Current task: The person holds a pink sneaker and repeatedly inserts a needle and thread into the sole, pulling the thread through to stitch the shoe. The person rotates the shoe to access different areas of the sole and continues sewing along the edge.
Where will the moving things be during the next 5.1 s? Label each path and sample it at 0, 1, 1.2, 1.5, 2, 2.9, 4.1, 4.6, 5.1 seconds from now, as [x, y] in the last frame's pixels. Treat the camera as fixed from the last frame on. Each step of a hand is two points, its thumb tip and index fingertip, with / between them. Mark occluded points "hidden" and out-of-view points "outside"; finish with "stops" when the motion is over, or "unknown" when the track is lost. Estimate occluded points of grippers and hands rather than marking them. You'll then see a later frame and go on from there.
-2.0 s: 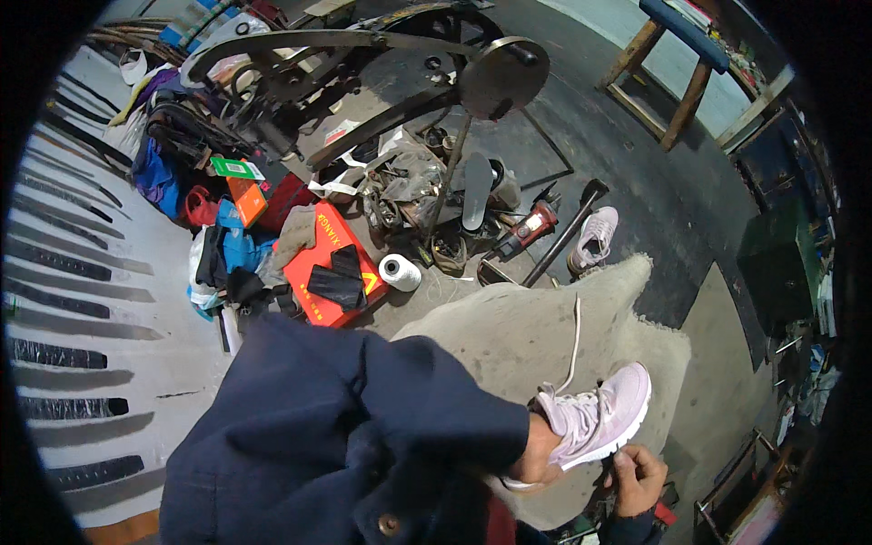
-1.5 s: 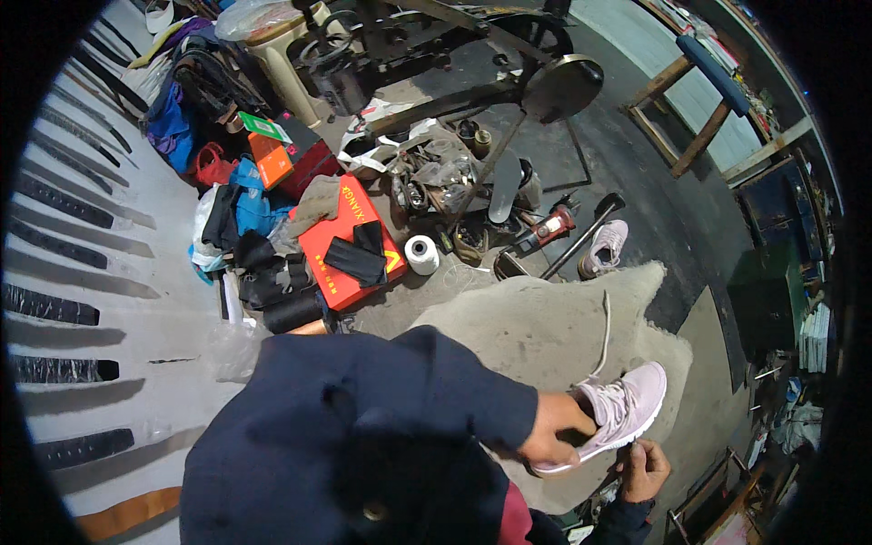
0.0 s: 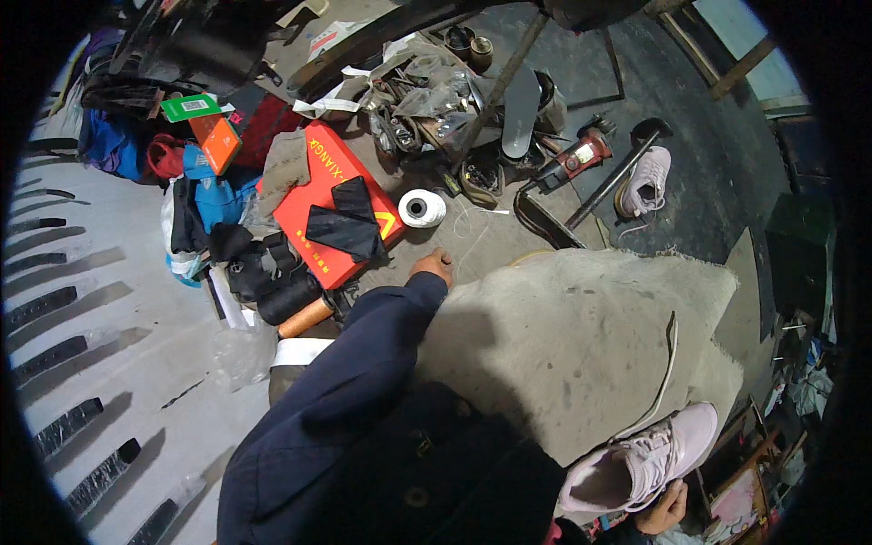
pink sneaker: [646, 461] [642, 467] [640, 468] [638, 464] [638, 443] [635, 413] [646, 473] stops
metal stitching awl: hidden hidden hidden hidden [656, 481] [657, 461] [657, 493] stops
length of white thread: [466, 232] [481, 219] [482, 221] [479, 221] [458, 228] [144, 308] hidden hidden [765, 477]
left hand: [449, 266]/[445, 259] [475, 222]/[465, 204] [471, 215]/[463, 206] [469, 222]/[464, 217] [450, 239]/[443, 232] unknown
right hand: [679, 484]/[665, 490] [677, 487]/[659, 503] [677, 488]/[659, 504] [677, 486]/[658, 498] [675, 478]/[657, 485] [677, 462]/[669, 459] unknown

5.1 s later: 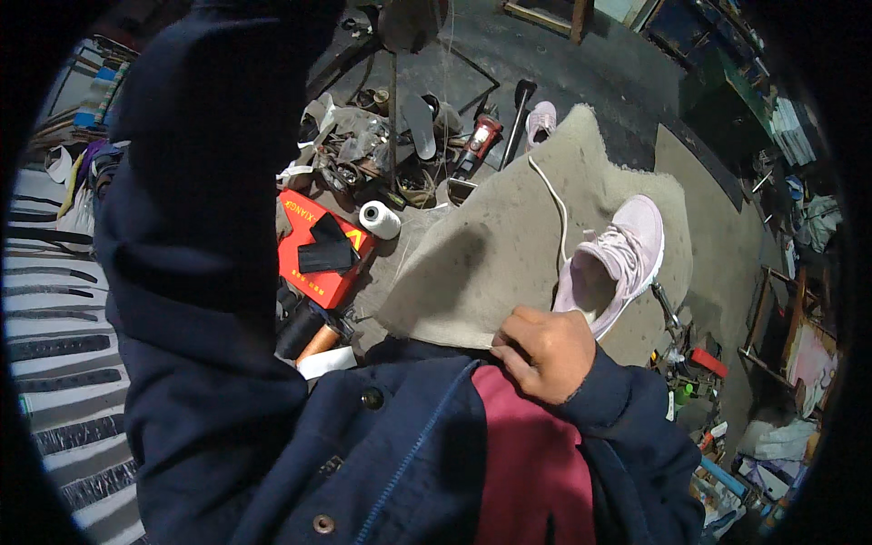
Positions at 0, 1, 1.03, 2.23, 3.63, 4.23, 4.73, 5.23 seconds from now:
pink sneaker: [616, 263] [616, 263] [616, 263] [616, 263] [597, 264] stops
metal stitching awl: [664, 302] [664, 302] [664, 302] [664, 302] [666, 298] [666, 283] [674, 254] [666, 278]
length of white thread: [451, 54] [668, 232] [667, 238] [622, 303] [524, 241] [528, 226] [516, 235] [518, 235]
right hand: [507, 350]/[513, 343] [684, 252]/[689, 247] [678, 250]/[684, 245] [626, 311]/[631, 306] [651, 302]/[662, 290] [645, 284]/[641, 281] [650, 265]/[647, 272] [642, 279]/[644, 276]

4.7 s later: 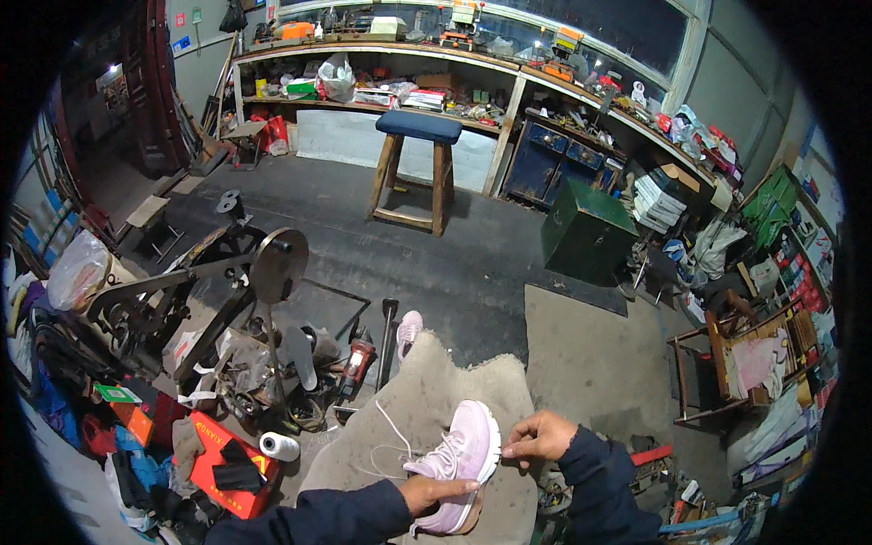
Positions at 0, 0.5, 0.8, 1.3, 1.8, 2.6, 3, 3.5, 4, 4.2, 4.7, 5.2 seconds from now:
pink sneaker: [459, 463] [457, 466] [453, 462] [458, 461] [456, 463] [466, 463] [469, 467] [463, 467] [472, 466] [463, 463] [452, 412] [491, 459]
metal stitching awl: [522, 439] [520, 459] [502, 463] [510, 463] [611, 510] [579, 499] [514, 453] [507, 453] [516, 477] [521, 489] [509, 512] [548, 459]
length of white thread: [381, 461] [381, 462] [371, 464] [374, 459] [495, 476] [341, 474] [385, 478] [320, 477] [387, 486] [392, 483] [469, 490] [506, 463]
left hand: [471, 489]/[478, 475] [473, 500]/[474, 484] [473, 515]/[465, 467] [457, 504]/[458, 471] [456, 503]/[453, 473] [456, 511]/[457, 489] [413, 497]/[416, 492] [240, 478]/[239, 470] [444, 513]/[442, 491] [461, 499]/[451, 480] [443, 403]/[453, 391] [442, 503]/[458, 446]
right hand: [506, 452]/[508, 455] [502, 465]/[507, 459] [485, 479]/[503, 460] [488, 477]/[525, 468] [646, 502]/[616, 500] [549, 511]/[563, 503] [481, 472]/[507, 446] [472, 467]/[499, 446] [495, 476]/[504, 474] [498, 486]/[501, 488] [474, 511]/[465, 517] [526, 431]/[511, 444]

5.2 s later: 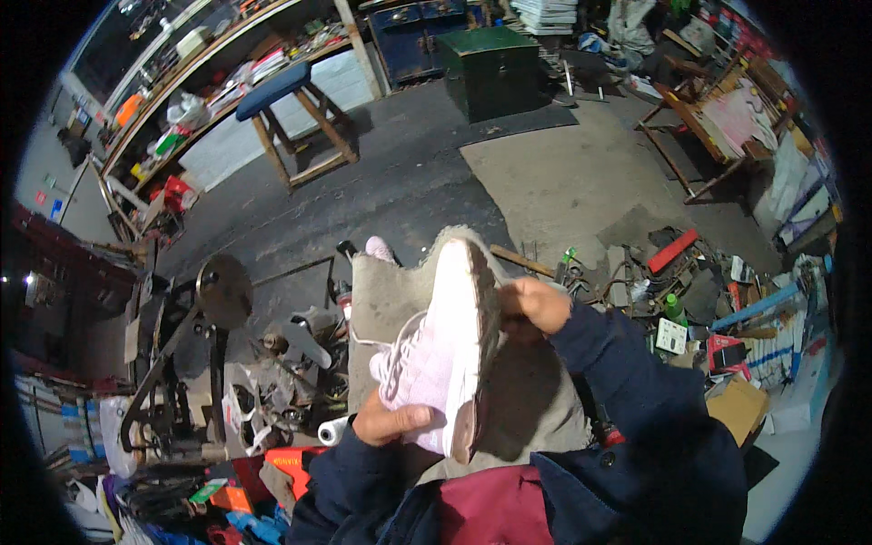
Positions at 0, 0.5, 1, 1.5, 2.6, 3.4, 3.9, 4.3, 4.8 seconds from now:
pink sneaker: [444, 352] [444, 341] [407, 318] [402, 319] [409, 325] [356, 307] [428, 359] [453, 358] [452, 345]
metal stitching awl: [524, 321] [524, 239] [495, 318] [500, 304] [601, 281] [502, 360] [515, 256] [515, 240] [538, 260]
length of white thread: [487, 340] [502, 289] [463, 403] [466, 398] [510, 270] [452, 365] [485, 266] [479, 259] [519, 328]
left hand: [423, 420]/[431, 348] [448, 393]/[446, 360] [441, 357]/[434, 328] [423, 353]/[420, 329] [418, 349]/[419, 328] [309, 318]/[333, 288] [389, 412]/[415, 355] [431, 414]/[436, 369] [440, 400]/[435, 352]
right hand: [491, 295]/[489, 316] [497, 239]/[504, 261] [461, 338]/[474, 330] [471, 312]/[478, 318] [597, 243]/[592, 243] [477, 373]/[486, 382] [464, 274]/[461, 293] [475, 245]/[489, 269] [492, 267]/[498, 281]

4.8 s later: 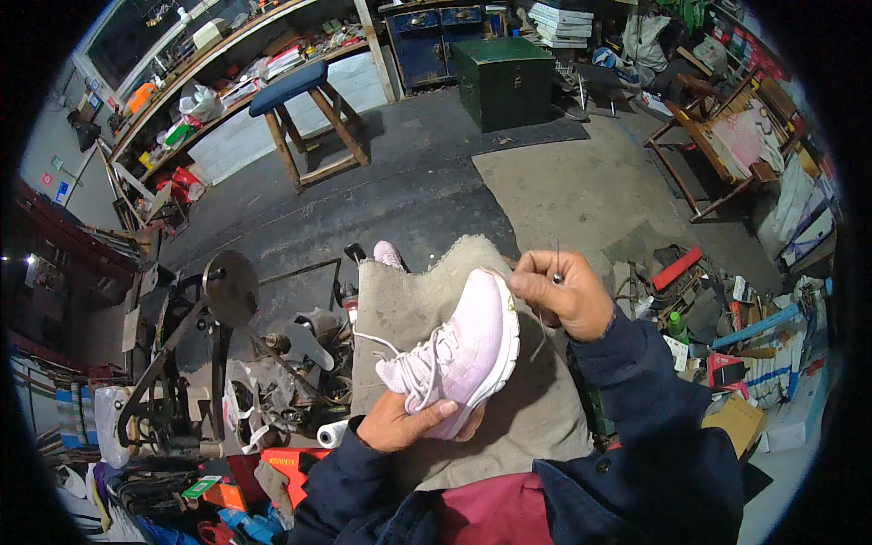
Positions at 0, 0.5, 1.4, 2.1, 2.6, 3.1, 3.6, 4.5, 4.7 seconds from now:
pink sneaker: [465, 354] [445, 340] [420, 342] [436, 344] [435, 346] [429, 341] [408, 333] [467, 374] [476, 372]
metal stitching awl: [557, 275] [534, 341] [667, 268] [521, 331] [510, 338] [525, 385] [531, 388] [543, 264] [554, 257]
length of white thread: [535, 341] [491, 374] [592, 324] [496, 317] [486, 298] [501, 328] [502, 338] [509, 279] [505, 276]
left hand: [452, 409]/[447, 360] [444, 382]/[442, 347] [400, 370]/[420, 338] [459, 383]/[459, 358] [454, 378]/[455, 356] [441, 359]/[442, 338] [409, 340]/[415, 317] [447, 431]/[459, 380] [454, 431]/[465, 388]
right hand: [513, 280]/[516, 294] [493, 352]/[488, 362] [670, 244]/[657, 239] [482, 332]/[487, 302] [484, 339]/[488, 334] [497, 389]/[499, 381] [496, 388]/[494, 385] [515, 275]/[511, 294] [517, 263]/[520, 280]

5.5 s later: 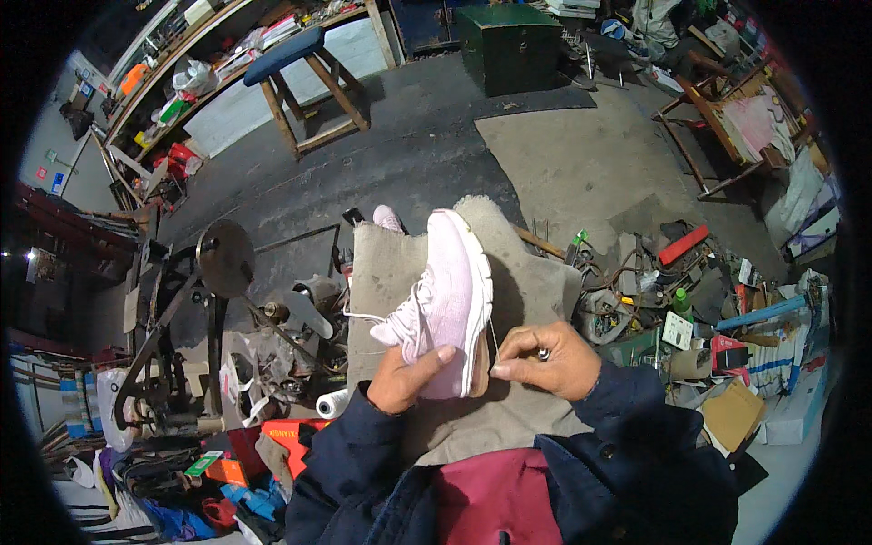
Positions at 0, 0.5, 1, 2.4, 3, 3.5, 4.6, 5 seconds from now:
pink sneaker: [446, 302] [425, 297] [425, 298] [446, 319] [450, 316] [452, 346] [458, 342] [461, 338]
metal stitching awl: [542, 352] [518, 361] [517, 360] [513, 335] [511, 328] [517, 349] [519, 339] [536, 333]
length of white thread: [493, 337] [492, 394] [480, 370] [518, 280] [518, 280] [518, 280] [518, 280] hidden
left hand: [448, 352]/[449, 314] [431, 330]/[438, 305] [426, 324]/[438, 300] [476, 361]/[467, 331] [478, 363]/[469, 331] [471, 388]/[468, 359] [480, 396]/[478, 367] [486, 396]/[490, 373]
right hand: [499, 370]/[499, 370] [480, 382]/[478, 387] [480, 380]/[480, 388] [518, 343]/[503, 316] [519, 332]/[502, 307] [529, 353]/[501, 334] [530, 349]/[501, 332] [531, 342]/[514, 332]

